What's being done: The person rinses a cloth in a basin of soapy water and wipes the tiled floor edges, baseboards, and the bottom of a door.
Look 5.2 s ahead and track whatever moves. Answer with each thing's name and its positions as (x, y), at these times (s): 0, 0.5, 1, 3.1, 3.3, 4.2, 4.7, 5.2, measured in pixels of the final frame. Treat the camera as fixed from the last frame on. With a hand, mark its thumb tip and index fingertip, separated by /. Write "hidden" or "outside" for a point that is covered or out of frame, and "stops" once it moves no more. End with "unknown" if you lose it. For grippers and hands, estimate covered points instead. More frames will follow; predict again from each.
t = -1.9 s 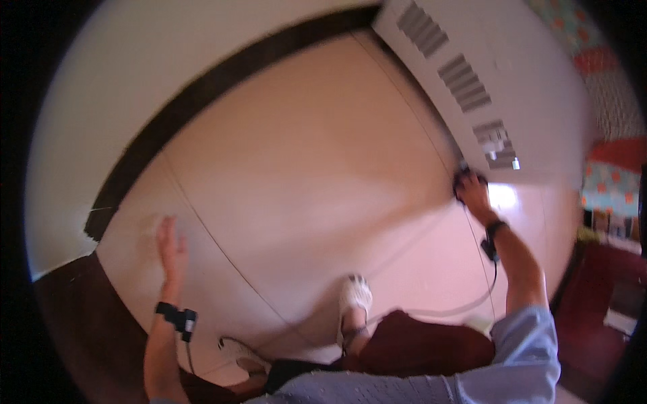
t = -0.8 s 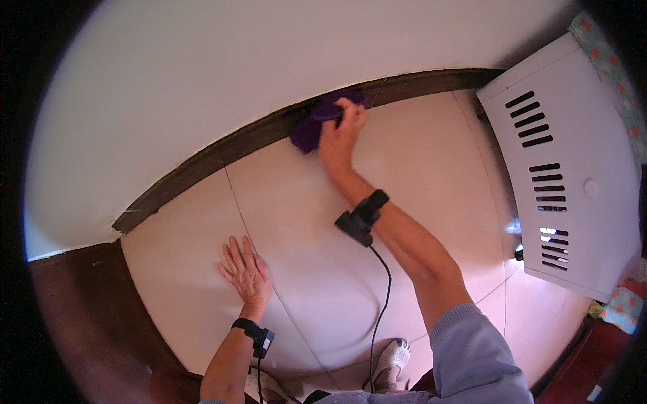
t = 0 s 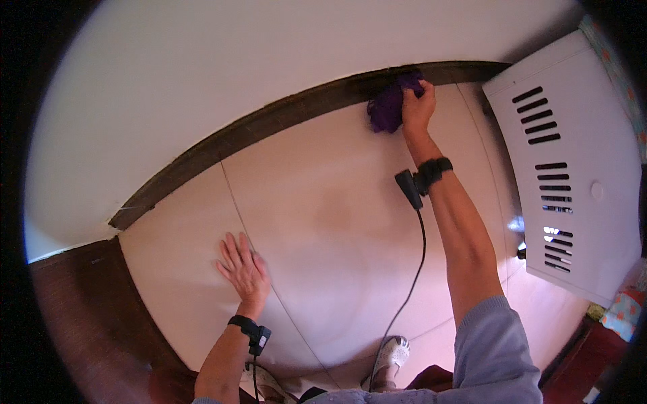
purple cloth: (390, 103) (386, 106) (435, 86) (308, 123) (433, 84) (362, 102) (160, 213) (180, 203)
left hand: (254, 254)/(241, 233) (254, 254)/(240, 234) (262, 252)/(248, 231) (259, 242)/(242, 221) (281, 235)/(265, 212) (256, 247)/(240, 227) (263, 251)/(249, 232) (252, 253)/(236, 236)
right hand: (403, 84)/(414, 78) (396, 84)/(403, 81) (454, 66)/(462, 67) (323, 100)/(317, 97) (443, 75)/(442, 68) (341, 119)/(362, 98) (155, 236)/(148, 218) (175, 230)/(167, 223)

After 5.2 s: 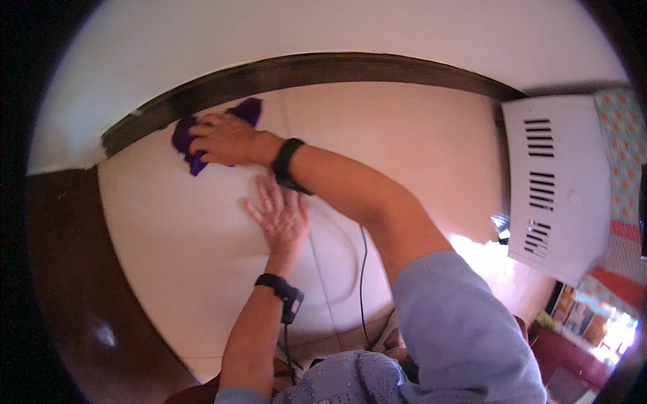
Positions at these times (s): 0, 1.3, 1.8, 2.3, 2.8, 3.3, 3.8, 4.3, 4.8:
purple cloth: (207, 131) (495, 214) (489, 256) (439, 133) (277, 232) (486, 177) (370, 198) (460, 189) (404, 242)
left hand: (288, 203)/(272, 182) (282, 193)/(271, 168) (280, 187)/(271, 162) (287, 189)/(273, 160) unknown
right hand: (192, 163)/(181, 154) (499, 207)/(500, 211) (483, 255)/(489, 251) (424, 136)/(433, 125) (275, 240)/(263, 227) (493, 169)/(496, 166) (371, 223)/(381, 200) (466, 208)/(468, 198) (404, 279)/(409, 256)

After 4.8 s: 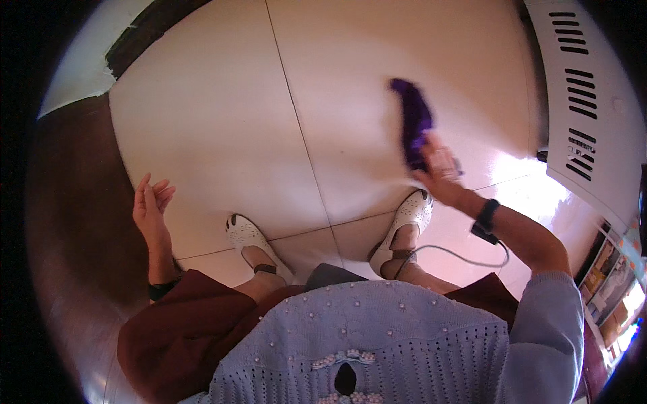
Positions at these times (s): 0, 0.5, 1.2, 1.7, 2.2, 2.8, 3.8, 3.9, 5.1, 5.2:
purple cloth: (416, 123) (316, 92) outside (163, 55) (133, 84) (130, 117) (162, 200) (159, 189) (139, 153) (126, 139)
left hand: (146, 184)/(150, 171) (154, 187)/(156, 173) (182, 180)/(183, 169) (178, 183)/(178, 173) (179, 180)/(179, 168) (173, 180)/(172, 169) (202, 186)/(213, 186) (203, 183)/(214, 182) (127, 198)/(146, 167) (132, 196)/(149, 172)
right hand: (417, 170)/(422, 140) (335, 87)/(339, 74) outside (147, 71)/(156, 40) (127, 96)/(119, 80) (123, 129)/(113, 121) (147, 181)/(148, 185) (145, 172)/(146, 176) (130, 148)/(131, 136) (111, 131)/(115, 121)

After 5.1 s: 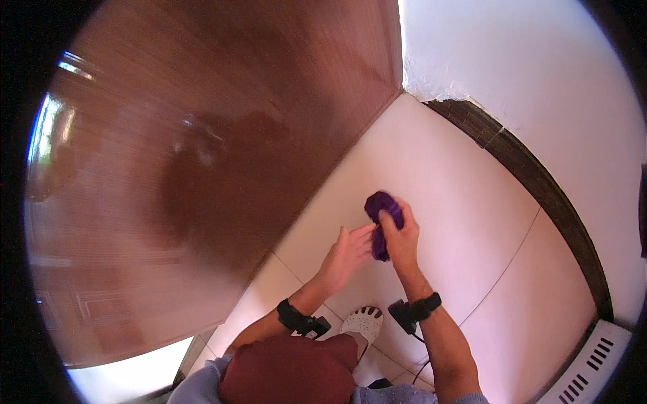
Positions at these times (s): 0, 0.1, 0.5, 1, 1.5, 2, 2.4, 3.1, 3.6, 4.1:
purple cloth: (382, 216) (389, 193) (387, 66) (396, 119) (374, 36) (360, 55) (350, 70) (254, 269) (399, 143) (298, 223)
left hand: (338, 224)/(368, 225) (335, 221)/(361, 225) (346, 236)/(358, 241) (364, 233)/(375, 238) (360, 241)/(372, 246) (345, 241)/(358, 247) (339, 250)/(351, 256) (352, 277)/(354, 282) (346, 273)/(353, 280) (361, 307)/(364, 301)
right hand: (384, 205)/(390, 193) (391, 170)/(396, 162) (385, 63)/(400, 49) (399, 99)/(402, 96) (365, 8)/(367, 8) unknown

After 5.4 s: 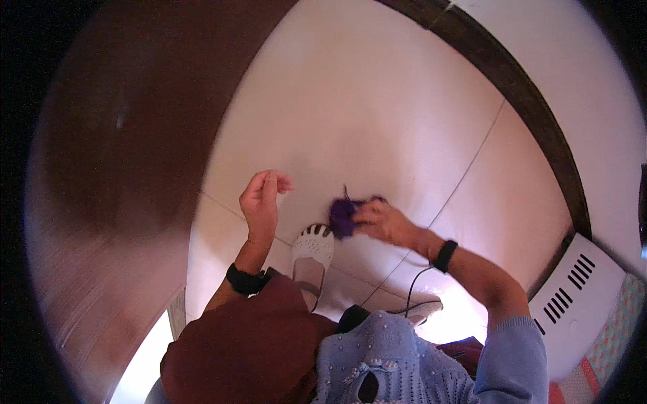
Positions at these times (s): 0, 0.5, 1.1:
purple cloth: (349, 215) (470, 82) (377, 254)
left hand: (271, 171)/(280, 172) (281, 172)/(292, 174) (297, 166)/(306, 168)
right hand: (365, 226)/(354, 223) (469, 101)/(470, 79) (395, 256)/(384, 246)

